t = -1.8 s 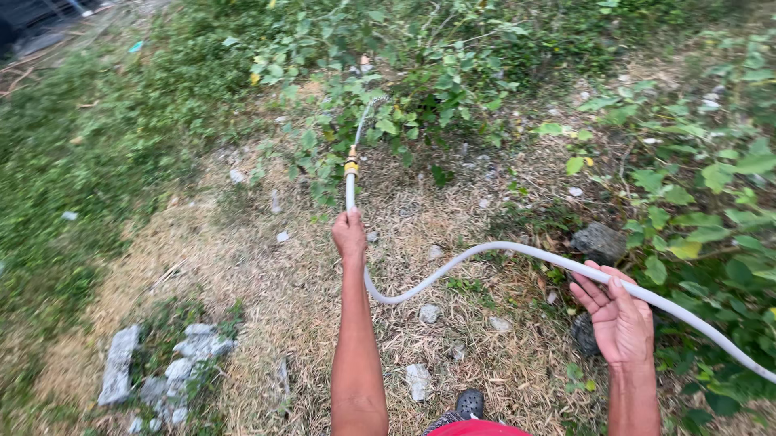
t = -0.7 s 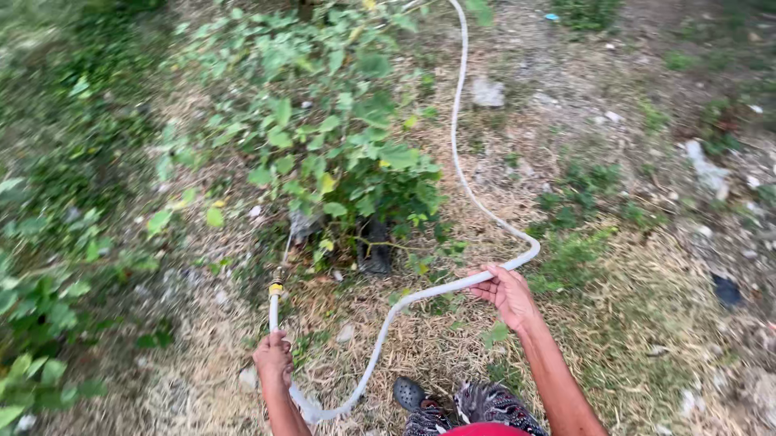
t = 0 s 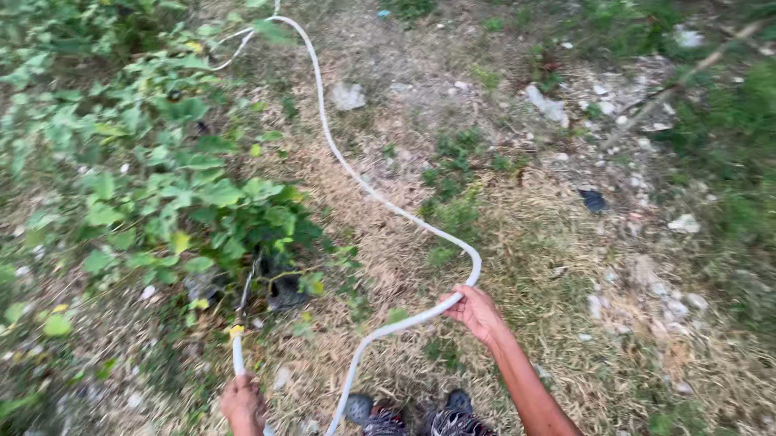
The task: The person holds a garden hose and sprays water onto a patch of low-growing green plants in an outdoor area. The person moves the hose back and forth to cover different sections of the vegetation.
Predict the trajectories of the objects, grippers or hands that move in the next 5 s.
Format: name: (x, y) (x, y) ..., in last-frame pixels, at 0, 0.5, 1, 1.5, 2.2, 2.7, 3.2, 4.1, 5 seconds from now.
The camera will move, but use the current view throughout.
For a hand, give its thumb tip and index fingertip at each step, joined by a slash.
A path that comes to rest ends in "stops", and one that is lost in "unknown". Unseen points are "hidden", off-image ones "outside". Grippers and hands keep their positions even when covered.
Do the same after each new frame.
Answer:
white garden hose with yellow nozzle: (369, 338) (395, 346) (374, 368) (369, 364) (357, 380) (354, 412) outside outside outside
left hand: (243, 367)/(251, 369) (252, 352)/(262, 355) (266, 374)/(272, 379) (259, 381)/(267, 384) (247, 422)/(253, 430) outside outside outside outside
right hand: (461, 289)/(454, 293) (496, 307)/(492, 312) (488, 308)/(483, 316) (461, 291)/(457, 300) (427, 285)/(425, 293) (420, 295)/(417, 303) (427, 338)/(425, 343) (435, 337)/(436, 344) outside

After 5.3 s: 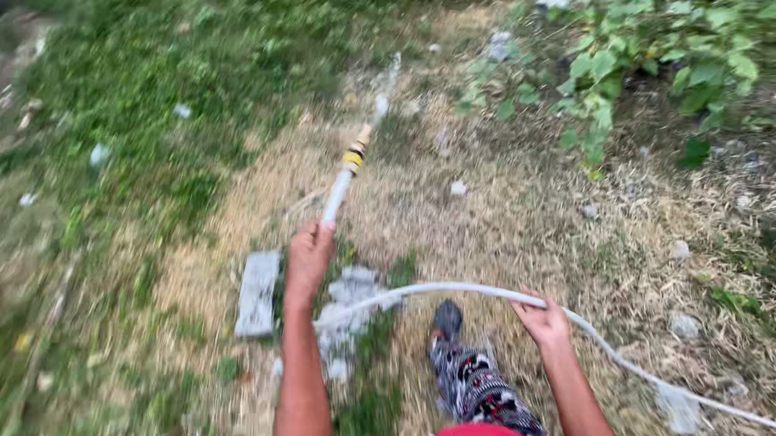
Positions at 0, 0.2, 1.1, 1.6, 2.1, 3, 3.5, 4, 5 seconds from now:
white garden hose with yellow nozzle: (424, 287) (455, 294) (562, 288) (472, 276) (449, 219) (372, 207) (536, 230) (515, 238) (372, 177)
left hand: (329, 223)/(330, 237) (387, 228)/(386, 232) (463, 192)/(464, 203) (399, 166)/(405, 172) (349, 120)/(354, 123) (337, 81)/(345, 86) (337, 83)/(345, 88) (336, 79)/(345, 83) (373, 60)/(377, 62)
right hand: (549, 292)/(534, 289) (584, 300)/(567, 297) (725, 289)/(722, 289) (700, 246)/(696, 250) (651, 218)/(649, 223) (557, 274)/(543, 277) (507, 275)/(488, 268) (469, 255)/(477, 259) (391, 186)/(388, 205)

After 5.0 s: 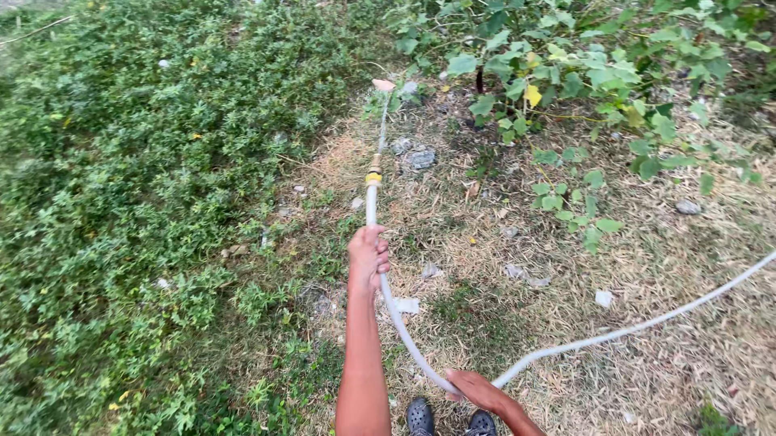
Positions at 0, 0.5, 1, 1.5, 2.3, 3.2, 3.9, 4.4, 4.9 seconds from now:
white garden hose with yellow nozzle: (436, 379) (441, 289) (476, 299) (500, 277) (520, 297) (477, 330) (346, 338) (190, 422) (134, 402)
left hand: (376, 230)/(380, 230) (456, 189)/(457, 198) (423, 148)/(428, 158) (401, 153)/(409, 165) (402, 187)/(410, 193) (366, 216)/(371, 220) (184, 320)/(192, 316) outside outside
right hand: (446, 370)/(447, 392) (440, 305)/(435, 316) (550, 333)/(553, 336) (632, 247)/(627, 239) (667, 157)/(638, 151) (600, 243)/(580, 240) (444, 254)/(439, 256) (264, 328)/(267, 319) (172, 266)/(177, 268)

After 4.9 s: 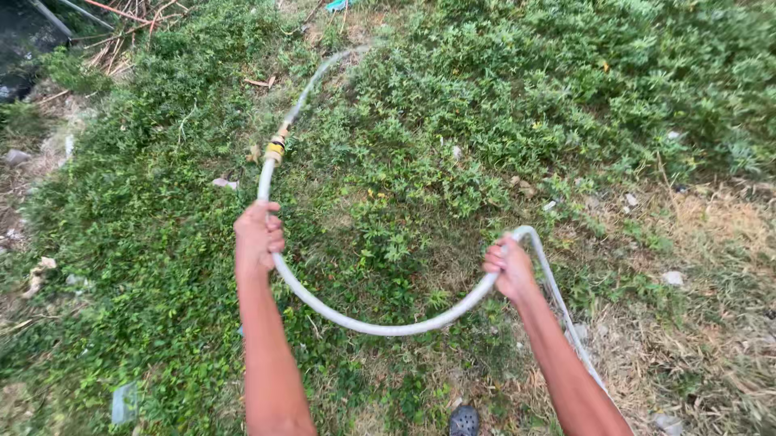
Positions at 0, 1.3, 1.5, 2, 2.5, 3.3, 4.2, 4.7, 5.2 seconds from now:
white garden hose with yellow nozzle: (388, 331) (568, 288) (573, 272) (605, 226) (649, 188) outside outside outside outside
left hand: (265, 204)/(275, 209) (455, 170)/(464, 173) (457, 160)/(467, 162) (478, 121)/(488, 123) (544, 73)/(555, 77) outside outside outside outside
right hand: (502, 236)/(503, 243) outside/(753, 257) outside/(765, 242) outside outside outside outside outside outside

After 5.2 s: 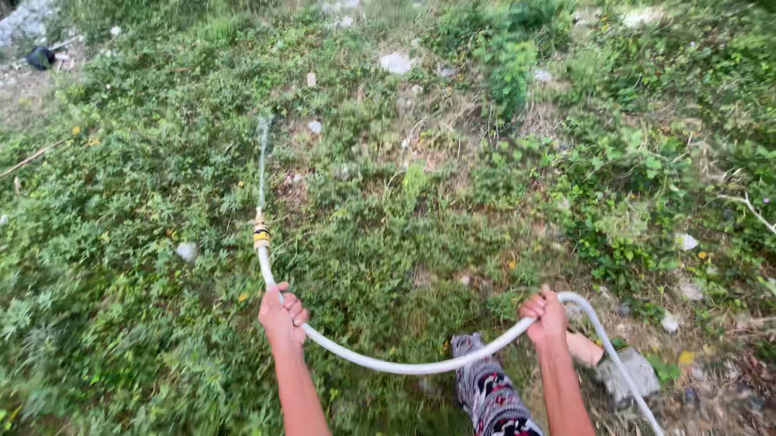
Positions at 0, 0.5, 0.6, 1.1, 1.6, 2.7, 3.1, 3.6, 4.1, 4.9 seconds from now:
white garden hose with yellow nozzle: (418, 368) (458, 281) (466, 272) (434, 258) (421, 252) (422, 268) (423, 272) (416, 277) (417, 283) (419, 259)
left hand: (269, 291)/(283, 289) (330, 198)/(341, 200) (340, 184)/(351, 187) (327, 173)/(339, 177) (282, 203)/(295, 201) (299, 185)/(310, 190) (308, 186)/(320, 192) (291, 210)/(305, 213) (295, 216)/(307, 220) (296, 173)/(309, 178)
right hand: (545, 284)/(546, 297) (574, 241)/(571, 251) (579, 239)/(576, 250) (551, 231)/(548, 240) (523, 220)/(524, 228) (522, 214)/(522, 221) (529, 218)/(527, 227) (523, 222)/(521, 230) (521, 224)/(518, 229) (527, 218)/(525, 225)

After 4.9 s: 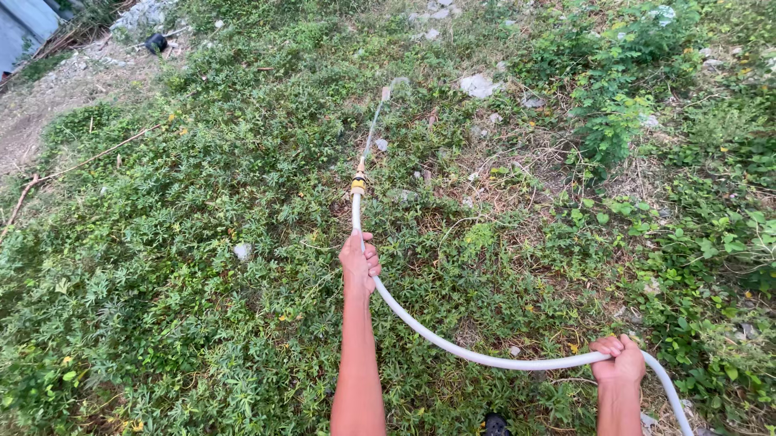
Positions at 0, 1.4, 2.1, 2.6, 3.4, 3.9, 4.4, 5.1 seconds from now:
white garden hose with yellow nozzle: (479, 358) (464, 375) (469, 381) (479, 378) (481, 376) (474, 384) (472, 382) (482, 384)
left hand: (354, 232)/(368, 239) (340, 258)/(353, 263) (336, 268)/(349, 274) (357, 253)/(367, 259) (350, 263)/(362, 267) (340, 282)/(351, 288) (335, 282)/(346, 287) (356, 272)/(366, 277)
right hand: (627, 328)/(623, 340) (610, 333)/(608, 345) (606, 328)/(603, 341) (619, 331)/(618, 345) (615, 327)/(614, 337) (602, 326)/(602, 337) (602, 326)/(600, 336) (616, 327)/(616, 340)

